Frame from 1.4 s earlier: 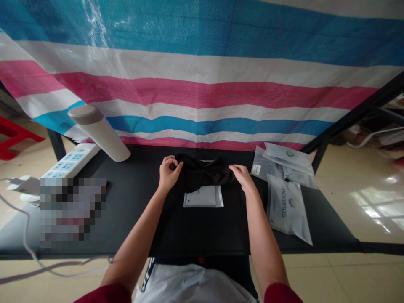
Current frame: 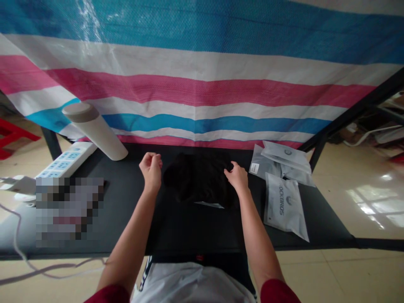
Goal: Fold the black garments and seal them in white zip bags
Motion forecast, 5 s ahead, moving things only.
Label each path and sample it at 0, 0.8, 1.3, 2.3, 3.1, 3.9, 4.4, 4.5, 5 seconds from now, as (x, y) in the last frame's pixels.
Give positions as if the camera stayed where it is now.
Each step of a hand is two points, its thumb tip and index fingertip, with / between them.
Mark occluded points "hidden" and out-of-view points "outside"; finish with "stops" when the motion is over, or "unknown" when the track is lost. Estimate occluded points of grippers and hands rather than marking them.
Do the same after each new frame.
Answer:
left hand: (158, 155)/(157, 159) (200, 178)/(195, 164) (202, 190)/(195, 163) unknown

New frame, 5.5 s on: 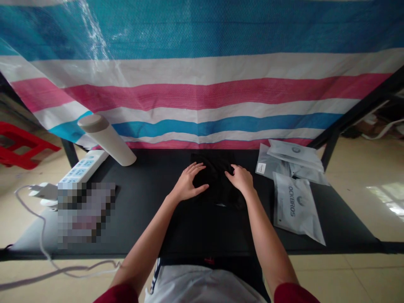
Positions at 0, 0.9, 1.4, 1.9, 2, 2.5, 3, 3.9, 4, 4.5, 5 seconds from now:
black garment: (215, 178) (214, 184) (211, 178) (207, 176) (208, 176) (211, 181) (211, 181) (211, 174) (210, 173) (207, 172) (211, 172)
left hand: (209, 186)/(206, 167) (192, 209)/(200, 196) (190, 177)/(191, 177) (189, 175)/(183, 171) (188, 176)/(185, 173) (186, 181)/(190, 180) (184, 182)/(185, 181) (193, 182)/(191, 183) (192, 179)/(190, 180) (192, 181)/(194, 179) (208, 193)/(205, 188)
right hand: (226, 172)/(231, 166) (242, 214)/(236, 204) (236, 177)/(234, 177) (226, 174)/(229, 162) (226, 174)/(229, 160) (230, 178)/(227, 168) (231, 175)/(232, 173) (239, 174)/(233, 176) (239, 174)/(232, 177) (225, 176)/(223, 171) (227, 171)/(226, 168)

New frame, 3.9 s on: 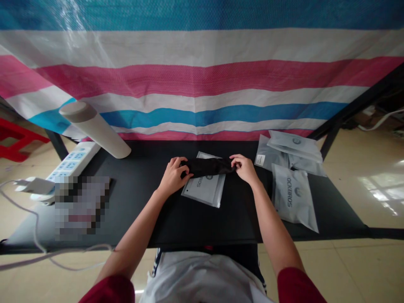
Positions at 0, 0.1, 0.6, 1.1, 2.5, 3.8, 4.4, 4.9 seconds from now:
black garment: (209, 167) (208, 165) (205, 164) (209, 164) (202, 166) (208, 171) (203, 174) (224, 164)
white zip bag with logo: (205, 183) (205, 183) (205, 183) (205, 183) (205, 183) (205, 183) (205, 183) (202, 192)
left hand: (191, 174)/(188, 175) (189, 171)/(188, 172) (190, 174)/(192, 171) (207, 186)/(203, 180) (203, 170)/(192, 157) (211, 185)/(201, 165) (204, 173)/(204, 169) (197, 192)/(207, 182)
right hand: (238, 166)/(232, 168) (237, 166)/(231, 170) (224, 168)/(222, 163) (225, 163)/(224, 161) (204, 182)/(203, 172) (212, 178)/(209, 167) (203, 182)/(202, 162) (227, 157)/(225, 155)

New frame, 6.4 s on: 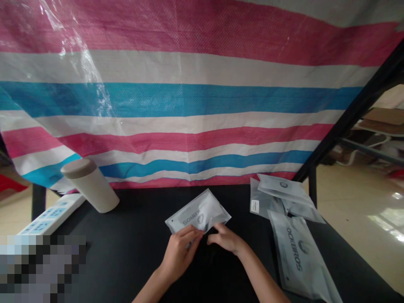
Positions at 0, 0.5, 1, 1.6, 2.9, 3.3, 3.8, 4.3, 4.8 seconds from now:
black garment: (208, 245) (207, 231) (202, 238) hidden hidden hidden hidden hidden hidden
white zip bag with logo: (198, 215) (188, 217) (188, 223) (187, 223) (206, 268) (165, 226) (143, 211) stops
white zip bag with logo: (302, 257) (302, 257) (302, 257) (302, 257) (302, 257) (302, 257) (301, 255) (232, 230) (198, 279)
left hand: (200, 238)/(208, 235) (198, 234)/(204, 229) (200, 236)/(207, 232) (205, 247)/(210, 233) outside (172, 260)/(177, 256) (160, 248)/(151, 230) (188, 233)/(185, 217) (205, 218)/(204, 211)
right hand: (208, 241)/(199, 229) (208, 215)/(208, 210) (201, 224)/(199, 212) (208, 226)/(204, 219) (216, 216)/(221, 217) (215, 215)/(216, 214) (314, 241)/(320, 231) (248, 251)/(247, 236) (220, 270)/(217, 269)

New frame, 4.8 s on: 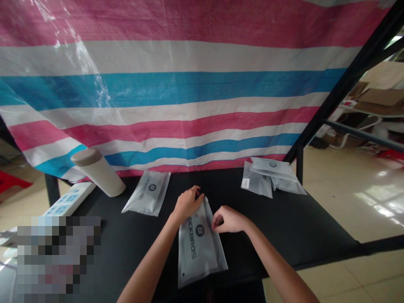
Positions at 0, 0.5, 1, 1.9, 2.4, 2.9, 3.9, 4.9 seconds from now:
white zip bag with logo: (199, 241) (197, 252) (194, 230) (202, 227) (200, 225) (206, 218) (210, 233) (210, 233)
black garment: hidden hidden hidden hidden (209, 210) (224, 191) (202, 196) (203, 191)
left hand: (203, 195)/(202, 190) (205, 205)/(204, 212) (188, 191)/(189, 196) (195, 190)/(196, 194) (213, 206)/(214, 201) (211, 218)/(207, 198) (184, 198)/(182, 192) (179, 198)/(178, 186)
right hand: (216, 232)/(213, 231) (205, 201)/(205, 207) (203, 207)/(210, 215) (203, 213)/(205, 218) (204, 211)/(203, 207) (225, 185)/(229, 183) (218, 190)/(220, 192) (228, 186)/(226, 185)

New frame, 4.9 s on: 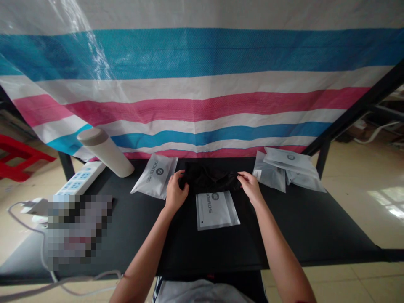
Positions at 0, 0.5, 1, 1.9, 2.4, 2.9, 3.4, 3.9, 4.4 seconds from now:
black garment: (211, 179) (214, 187) (211, 190) (207, 187) (207, 188) stops
left hand: (186, 185)/(185, 172) (203, 189)/(199, 184) (187, 185)/(189, 187) (203, 201)/(195, 179) (190, 186)/(184, 175) (180, 182)/(173, 175) (177, 182)/(166, 174) (170, 179)/(163, 181) (166, 190)/(161, 192)
right hand: (238, 177)/(235, 175) (235, 178)/(241, 188) (226, 191)/(228, 197) (225, 191)/(225, 179) (226, 191)/(226, 179) (226, 191)/(226, 179) (227, 191)/(227, 180) (230, 185)/(229, 177) (238, 182)/(239, 179)

